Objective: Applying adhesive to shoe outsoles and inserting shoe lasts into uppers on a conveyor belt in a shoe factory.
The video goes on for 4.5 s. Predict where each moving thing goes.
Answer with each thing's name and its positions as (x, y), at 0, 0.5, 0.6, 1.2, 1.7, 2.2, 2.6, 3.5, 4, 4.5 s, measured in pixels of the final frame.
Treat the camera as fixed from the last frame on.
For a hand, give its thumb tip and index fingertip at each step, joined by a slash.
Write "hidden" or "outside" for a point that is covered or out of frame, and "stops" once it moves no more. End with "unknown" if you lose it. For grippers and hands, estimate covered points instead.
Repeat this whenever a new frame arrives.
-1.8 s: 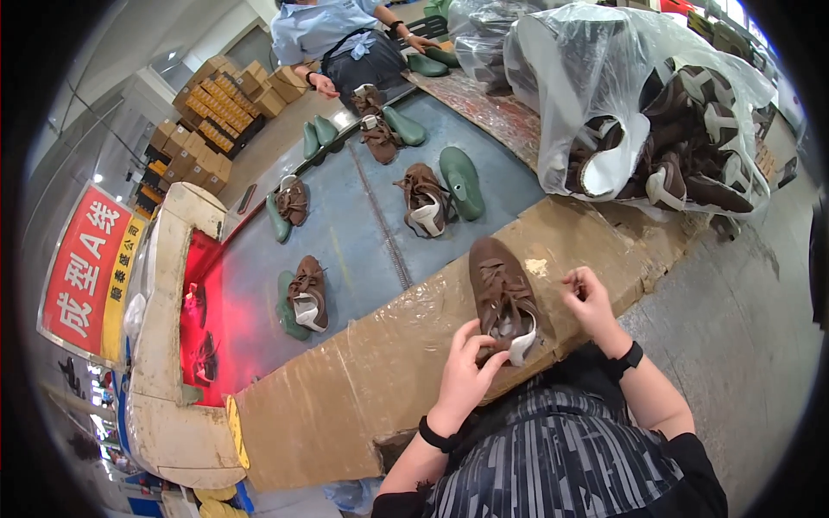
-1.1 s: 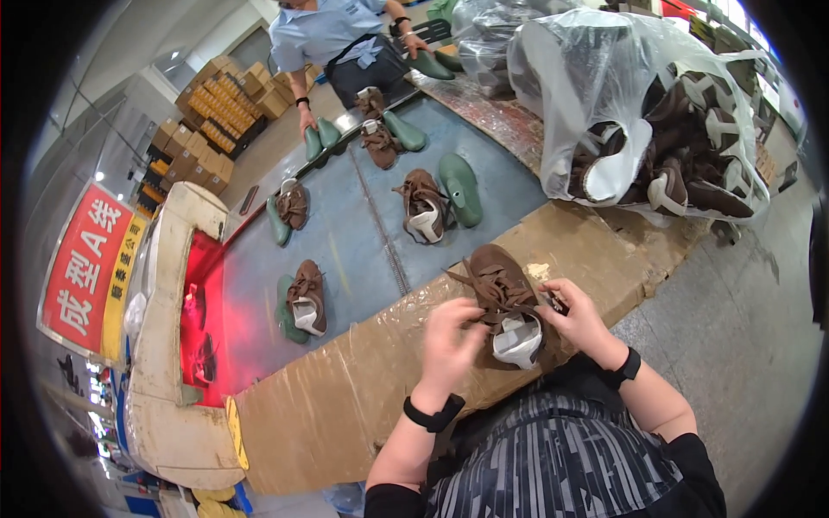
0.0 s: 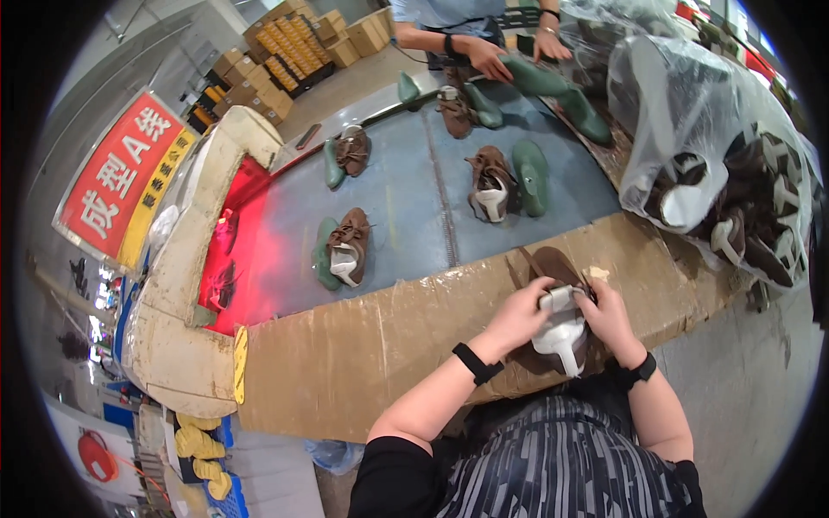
brown lace-up shoe upper: (557, 311) (557, 310) (557, 310) (558, 310) (560, 312) (563, 312) (566, 313) (571, 321) stops
green shoe last: (534, 76) (534, 76) (534, 76) (534, 76) (534, 76) (534, 76) (534, 76) (612, 207) (619, 242) (632, 271)
green shoe last: (586, 117) (586, 117) (586, 117) (586, 117) (586, 117) (586, 117) (586, 117) (566, 208) (559, 207) (434, 325)
small dark thread snips: (589, 294) (584, 296) (584, 299) (585, 297) (586, 301) (589, 310) (593, 311) (634, 246) (649, 271) (657, 340)
left hand: (551, 313)/(552, 282) (546, 304)/(545, 285) (545, 307)/(544, 288) (547, 300)/(546, 278) (548, 308)/(546, 283) (530, 351)/(521, 322) (549, 362)/(534, 328) (599, 213)/(577, 200) (540, 210)/(527, 194) (418, 364)/(409, 321)
right hand: (577, 296)/(583, 291) (573, 299)/(577, 292) (573, 304)/(575, 293) (573, 305)/(574, 300) (574, 308)/(573, 297) (578, 315)/(575, 298) (581, 319)/(579, 299) (620, 244)/(632, 224) (635, 271)/(641, 257) (646, 325)/(654, 303)

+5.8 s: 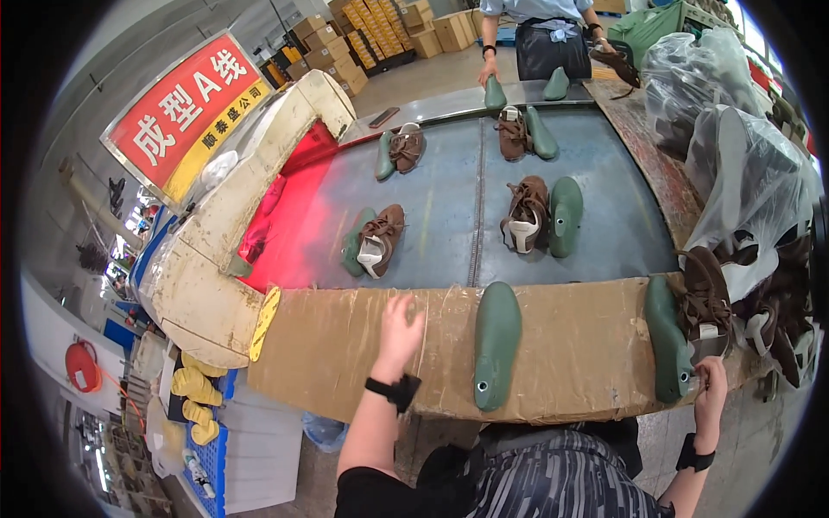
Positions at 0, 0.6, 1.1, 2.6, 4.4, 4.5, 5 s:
brown lace-up shoe upper: (706, 304) (711, 311) (716, 314) (676, 328) (651, 222) stops
green shoe last: (667, 339) (667, 339) (667, 339) (621, 339) (621, 218) stops
brown lace-up shoe upper: (380, 240) (378, 237) (383, 239) (355, 242) stops
left hand: (421, 315)/(410, 296) (385, 267)/(370, 259) (377, 255)/(377, 264) (628, 376)/(618, 327) (645, 254)/(612, 226) stops
right hand: (705, 373)/(703, 367) (715, 376)/(713, 370) (719, 379)/(717, 372) (658, 370)/(653, 370) (680, 380)/(682, 360) stops

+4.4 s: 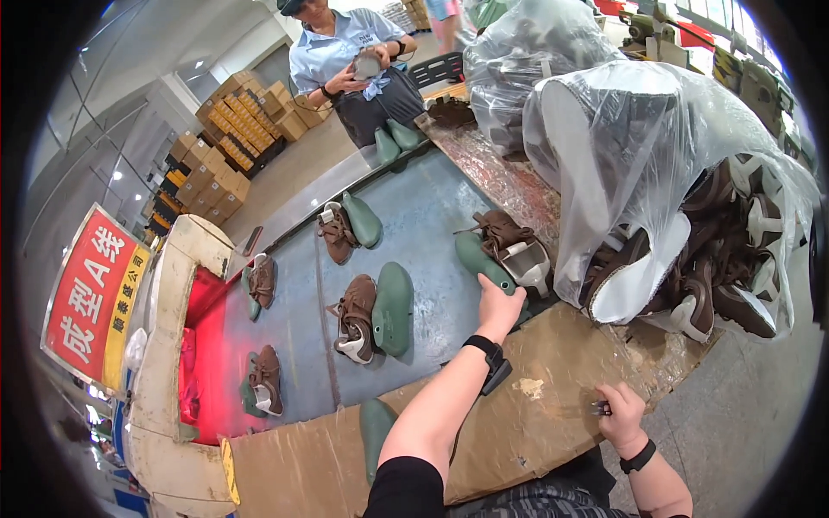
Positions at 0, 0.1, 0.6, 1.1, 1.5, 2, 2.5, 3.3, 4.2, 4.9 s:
green shoe last: (483, 263) (484, 267) (484, 269) (486, 266) (498, 247) (489, 242) (481, 264) stops
green shoe last: (377, 434) (377, 434) (377, 434) (377, 434) (377, 434) hidden hidden (382, 454) (408, 441) (412, 443)
brown lace-up shoe upper: (693, 306) (693, 306) (693, 306) (693, 306) (693, 306) (693, 306) (693, 306) (693, 306) (694, 326) (514, 423)
small dark thread snips: (602, 408) (603, 409) (601, 408) (603, 411) (602, 414) (599, 412) (596, 410) hidden (718, 320) (582, 471)
left hand: (521, 291)/(476, 277) (519, 294)/(474, 275) (517, 297)/(472, 275) (515, 297)/(473, 273) (527, 277)/(494, 251) (520, 285)/(502, 246) (509, 297)/(499, 268) (401, 487)/(365, 463) (423, 476)/(383, 451) (511, 471)/(516, 450)
right hand: (609, 405)/(600, 390) (608, 405)/(598, 390) (608, 403)/(599, 389) (607, 404)/(600, 394) (603, 405)/(598, 395) (602, 409)/(598, 399) (599, 405)/(597, 399) (612, 390)/(612, 381) (704, 325)/(707, 313) (560, 471)/(566, 438)

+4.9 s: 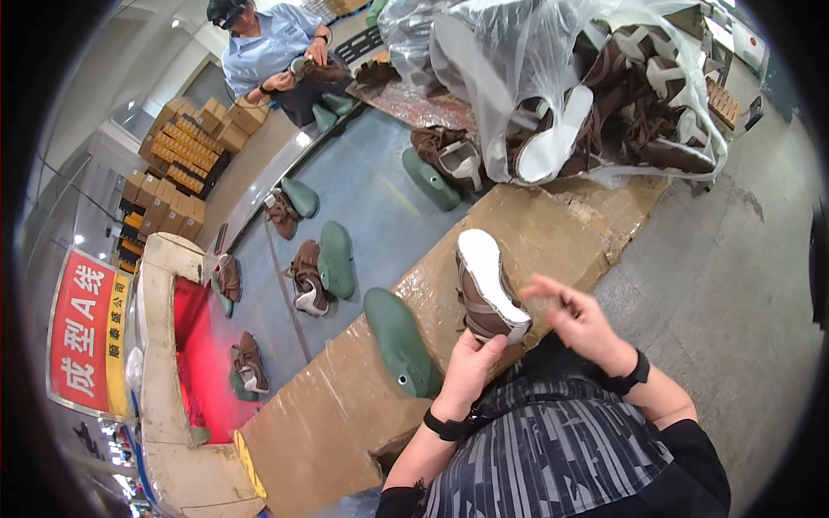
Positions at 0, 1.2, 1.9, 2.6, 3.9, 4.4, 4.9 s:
brown lace-up shoe upper: (488, 287) (463, 320) (462, 318) (455, 314) (458, 304) (437, 327) (460, 328)
small dark thread snips: (567, 308) (517, 334) (519, 330) (552, 314) (541, 320) (518, 295) (527, 284)
left hand: (501, 336)/(501, 319) (493, 351)/(486, 332) (490, 350)/(482, 327) (478, 351)/(463, 319) (509, 344)/(500, 339) (483, 347)/(475, 339) (488, 342)/(470, 311)
right hand: (546, 313)/(537, 278) (527, 345)/(519, 321) (531, 344)/(520, 316) (542, 341)/(544, 291) (548, 322)/(533, 306) (524, 306)/(511, 284) (540, 286)/(520, 276)

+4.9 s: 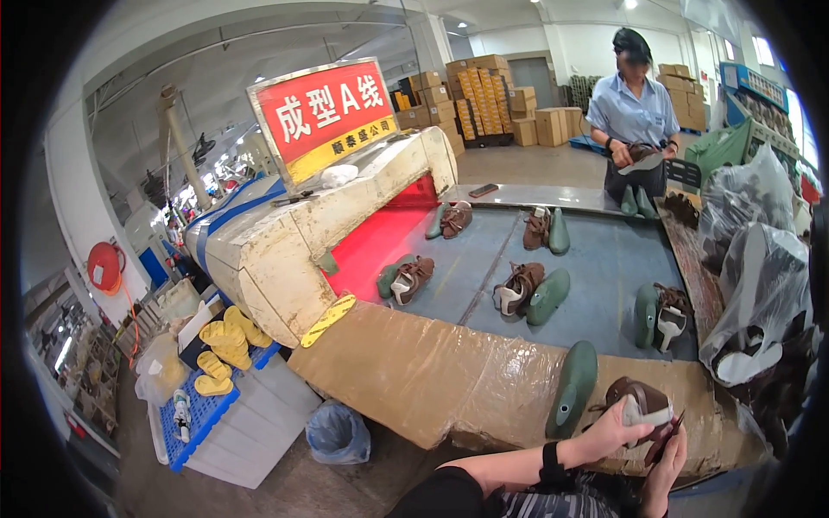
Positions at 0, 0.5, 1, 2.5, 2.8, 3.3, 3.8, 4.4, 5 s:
green shoe last: (571, 390) (571, 390) (571, 390) (579, 385) (566, 382) (567, 387) (602, 387) (615, 366) (612, 373)
small dark thread snips: (675, 426) (665, 440) (676, 443) (629, 464) (620, 456) (640, 446) (622, 441) (640, 444) (655, 446)
left hand: (648, 429)/(653, 405) (638, 420)/(644, 396) (651, 446)/(654, 425) (577, 427)/(560, 389) (562, 425)/(550, 388) (558, 428)/(546, 392) (588, 429)/(583, 390) (609, 413)/(619, 368) (604, 410)/(602, 363)
right hand: (680, 433)/(675, 419) (655, 446)/(671, 423) (676, 453)/(684, 436) (617, 469)/(628, 459) (621, 458)/(625, 445) (629, 449)/(640, 437) (613, 434)/(614, 432) (646, 446)/(647, 427) (657, 446)/(660, 432)

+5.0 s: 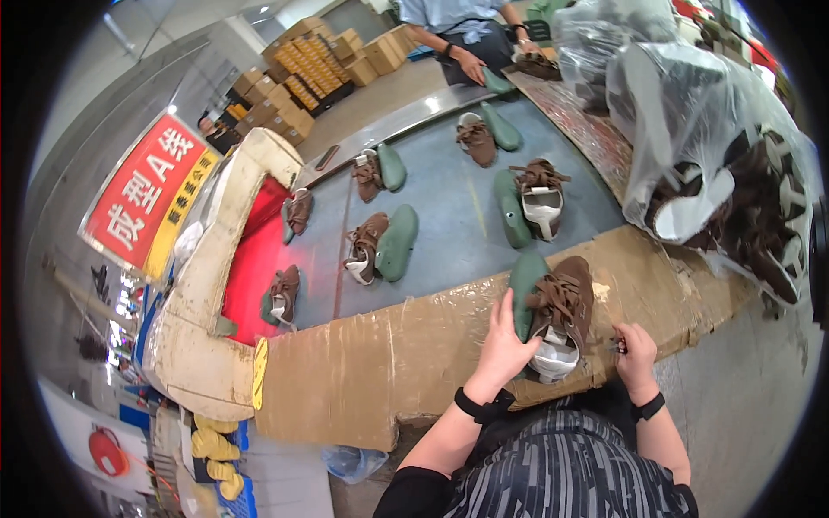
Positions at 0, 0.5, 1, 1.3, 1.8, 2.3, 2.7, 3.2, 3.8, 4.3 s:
left hand: (536, 337)/(506, 290) (543, 335)/(527, 293) stops

